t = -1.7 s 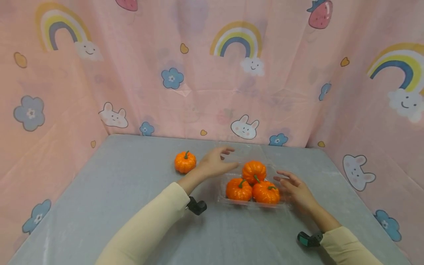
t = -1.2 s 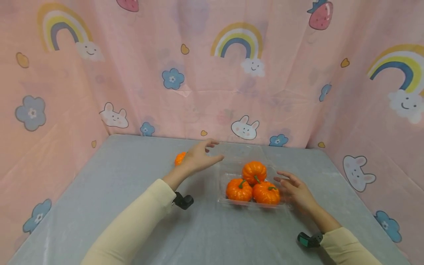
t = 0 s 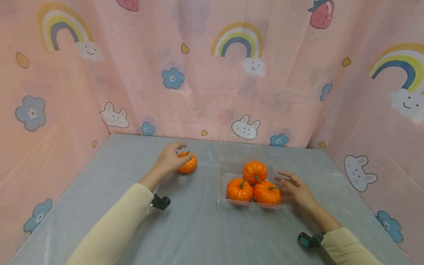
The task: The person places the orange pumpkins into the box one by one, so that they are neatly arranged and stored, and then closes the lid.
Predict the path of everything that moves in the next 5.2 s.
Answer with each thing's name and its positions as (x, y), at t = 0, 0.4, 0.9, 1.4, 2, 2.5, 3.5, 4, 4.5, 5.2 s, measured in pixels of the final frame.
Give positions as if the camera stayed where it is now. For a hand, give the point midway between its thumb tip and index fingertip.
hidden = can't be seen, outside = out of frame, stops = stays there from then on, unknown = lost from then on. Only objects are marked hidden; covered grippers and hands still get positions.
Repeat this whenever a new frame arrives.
small orange pumpkin: (187, 163) (187, 163) (187, 163) (188, 162) (192, 159) (203, 156) (230, 161) (234, 163) stops
left hand: (196, 151) (193, 155) (191, 156) (191, 156) (196, 154) (208, 152) (236, 159) (240, 162) (241, 163) (240, 165)

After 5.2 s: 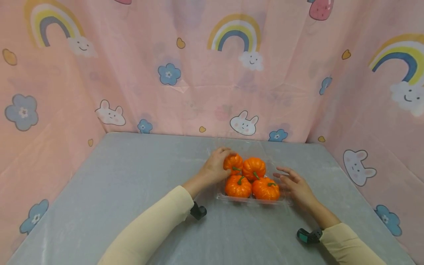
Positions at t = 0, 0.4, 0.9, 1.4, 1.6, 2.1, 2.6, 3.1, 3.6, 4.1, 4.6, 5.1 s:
clear plastic box with hinged lid: (250, 177) (250, 177) (250, 177) (250, 177) (250, 177) (250, 177) (250, 176) (249, 173) (249, 167) stops
left hand: (238, 162) (239, 162) (228, 152) (221, 152) (222, 153) (223, 153) (223, 152) (224, 152) (224, 151) (223, 147) (223, 148) (223, 152)

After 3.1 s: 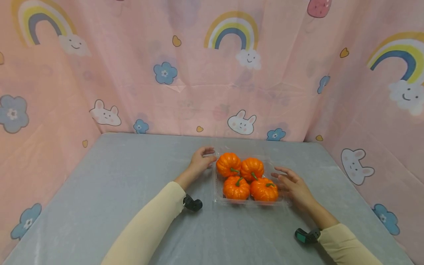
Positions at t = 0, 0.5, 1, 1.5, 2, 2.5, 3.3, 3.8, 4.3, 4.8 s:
clear plastic box with hinged lid: (247, 173) (247, 168) (248, 167) (248, 167) (249, 169) (249, 174) (249, 178) (250, 180) stops
left hand: (221, 153) (221, 151) (220, 147) (220, 148) (220, 152) (219, 156) (222, 164) (223, 169) (225, 178) (224, 184)
right hand: (281, 171) (281, 171) (281, 171) (281, 171) (282, 172) (286, 173) (299, 175) (295, 181) (293, 185) (289, 188)

